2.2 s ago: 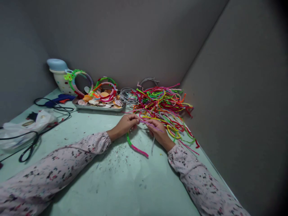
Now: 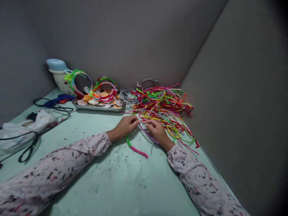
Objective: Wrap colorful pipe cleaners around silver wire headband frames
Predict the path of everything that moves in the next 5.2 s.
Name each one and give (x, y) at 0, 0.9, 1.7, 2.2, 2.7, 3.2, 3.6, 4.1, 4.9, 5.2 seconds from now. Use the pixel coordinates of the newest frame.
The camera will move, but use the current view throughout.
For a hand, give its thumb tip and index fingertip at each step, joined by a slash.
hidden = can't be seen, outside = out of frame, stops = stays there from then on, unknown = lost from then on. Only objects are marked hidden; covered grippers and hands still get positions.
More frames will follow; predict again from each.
wire headband partly wrapped in pink, green and yellow: (127, 140) (128, 141) (130, 140) (131, 140) (130, 139) (129, 135) (126, 132) (127, 138) (131, 138) (131, 138)
light purple pipe cleaner: (147, 134) (146, 134) (148, 132) (151, 135) (143, 128) (142, 127) (142, 127) (143, 122) (145, 119) (145, 118)
left hand: (140, 121)/(138, 126) (140, 122)/(139, 125) (143, 122)/(142, 125) (143, 125)/(142, 124) (144, 125)/(142, 124) (142, 127)/(141, 126) (140, 128)/(141, 126) (141, 125)/(142, 124) stops

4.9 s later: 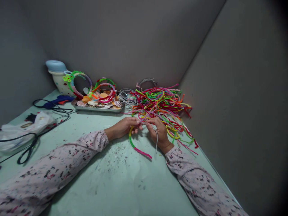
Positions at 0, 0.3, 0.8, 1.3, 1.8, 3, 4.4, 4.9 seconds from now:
light purple pipe cleaner: (144, 119) (144, 118) (144, 119) (145, 119) (145, 119) (145, 121) (146, 133) (145, 133)

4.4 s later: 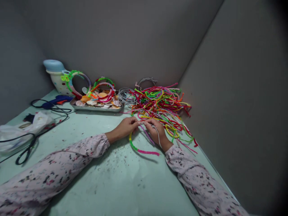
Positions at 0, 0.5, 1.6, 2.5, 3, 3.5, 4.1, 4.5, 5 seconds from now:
light purple pipe cleaner: (146, 133) (145, 133) (144, 132) (143, 131) (143, 130) (143, 127) stops

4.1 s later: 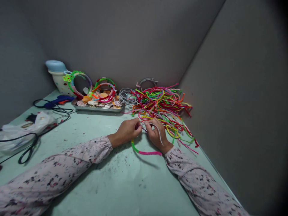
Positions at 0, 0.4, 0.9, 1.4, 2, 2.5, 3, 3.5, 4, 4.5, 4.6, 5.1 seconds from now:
wire headband partly wrapped in pink, green and yellow: (133, 143) (133, 144) (134, 142) (134, 141) (134, 141) (134, 140) (135, 140) (134, 139) (133, 139) (134, 138) (134, 138) (136, 135)
light purple pipe cleaner: (144, 128) (143, 128) (143, 127) (145, 128) (144, 124) (144, 120) (143, 114) stops
left hand: (141, 127)/(139, 128) (141, 127)/(139, 128) (143, 126)/(140, 127) (143, 122)/(145, 129) (143, 124)/(145, 126) (143, 123)/(146, 124) (144, 124)/(145, 125) (144, 123)/(144, 124) (143, 124)/(143, 125) (142, 123)/(144, 124) stops

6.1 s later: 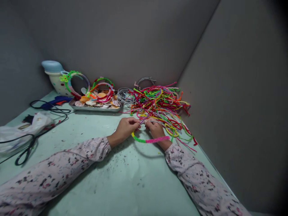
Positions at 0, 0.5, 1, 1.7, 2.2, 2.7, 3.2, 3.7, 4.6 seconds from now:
light purple pipe cleaner: (144, 119) (145, 120) (143, 121) (148, 127) (148, 131) (149, 133) (148, 133) (146, 133) (145, 133)
left hand: (140, 124)/(141, 125) (140, 125)/(141, 125) (142, 121)/(141, 126) (142, 124)/(139, 129) stops

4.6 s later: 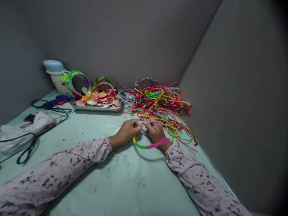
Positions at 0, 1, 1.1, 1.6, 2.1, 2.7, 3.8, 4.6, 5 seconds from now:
wire headband partly wrapped in pink, green and yellow: (135, 142) (135, 138) (135, 137) (131, 134) (126, 133) (131, 137) (129, 139) (133, 139) (133, 140)
light purple pipe cleaner: (146, 133) (142, 124) (142, 124) (142, 124) (143, 123) (142, 120) (141, 118) (143, 116) (144, 116)
left hand: (140, 128)/(139, 130) (141, 124)/(140, 127) (141, 125)/(140, 127) (141, 125)/(140, 128) (139, 125)/(139, 128) (140, 122)/(139, 124) stops

